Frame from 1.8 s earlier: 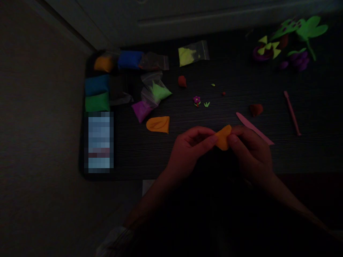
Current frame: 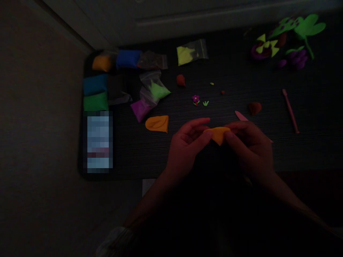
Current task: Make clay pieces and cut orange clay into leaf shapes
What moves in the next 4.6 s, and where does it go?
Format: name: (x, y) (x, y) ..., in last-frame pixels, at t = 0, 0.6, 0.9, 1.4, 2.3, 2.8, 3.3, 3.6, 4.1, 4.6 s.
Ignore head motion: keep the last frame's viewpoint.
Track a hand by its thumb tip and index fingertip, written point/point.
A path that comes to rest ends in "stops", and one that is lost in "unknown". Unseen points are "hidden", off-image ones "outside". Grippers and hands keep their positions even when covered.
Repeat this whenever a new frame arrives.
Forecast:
pink plastic clay knife: (242, 117) (242, 117) (249, 124) (246, 128) (247, 126) (249, 124) (247, 125) (246, 125) (242, 126) (242, 126)
left hand: (213, 134)/(209, 121) (215, 137)/(206, 116) (215, 137)/(214, 118) (212, 144)/(214, 133) (217, 138)/(215, 127) (215, 143)/(219, 128) (212, 144)/(210, 133) stops
right hand: (225, 136)/(224, 129) (240, 133)/(240, 123) (251, 136)/(254, 124) (250, 131)/(251, 129) (252, 133)/(248, 127) (253, 132)/(248, 126) (251, 132)/(246, 126) (250, 132)/(245, 126) (248, 133)/(245, 125) (246, 133)/(245, 125)

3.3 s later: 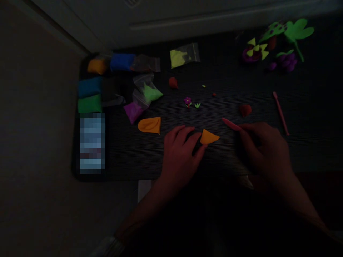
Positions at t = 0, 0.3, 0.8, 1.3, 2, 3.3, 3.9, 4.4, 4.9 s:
pink plastic clay knife: (236, 127) (236, 127) (233, 129) (232, 128) (227, 124) stops
left hand: (203, 146)/(201, 135) (204, 144)/(203, 132) (205, 144)/(203, 132) (204, 144)/(203, 133) (206, 156)/(212, 142) (210, 156)/(214, 139) (206, 145)/(204, 131) (213, 140)/(204, 121) (212, 140)/(203, 121)
right hand: (242, 134)/(237, 128) (241, 134)/(236, 128) (239, 135)/(236, 128) (237, 135)/(236, 128) (222, 147)/(222, 136) (223, 143)/(223, 141) (218, 141)/(218, 135) (216, 148)/(214, 138) (215, 146)/(212, 140)

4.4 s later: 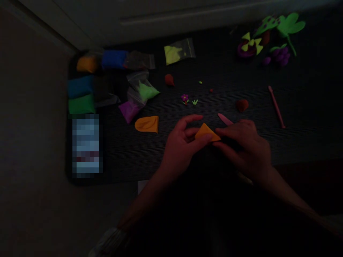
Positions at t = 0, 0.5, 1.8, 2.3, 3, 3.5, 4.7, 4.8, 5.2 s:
triangular orange clay piece: (207, 133) (205, 132) (216, 129) (219, 130) (219, 131) (219, 131) stops
left hand: (213, 136)/(202, 118) (212, 136)/(202, 118) (210, 139)/(207, 127) (211, 142)/(212, 130) (210, 140)/(211, 133) (208, 139)/(208, 129) (208, 137)/(205, 125) (213, 144)/(211, 123) (211, 142)/(214, 130)
right hand: (215, 144)/(213, 134) (214, 142)/(212, 136) (221, 140)/(222, 117) (215, 132)/(214, 138) (214, 134)/(213, 138) (214, 134)/(213, 138) (216, 131)/(213, 132) (219, 130)/(215, 129) (219, 130)/(217, 134)

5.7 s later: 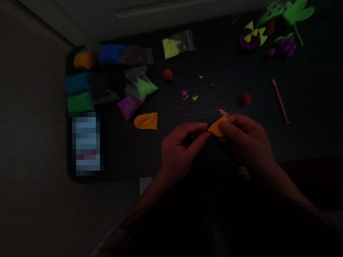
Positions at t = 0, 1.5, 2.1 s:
left hand: (207, 136)/(209, 127) (205, 137)/(215, 124) (209, 140)/(220, 125)
right hand: (221, 124)/(219, 128) (216, 128)/(214, 127) (216, 130)/(214, 129)

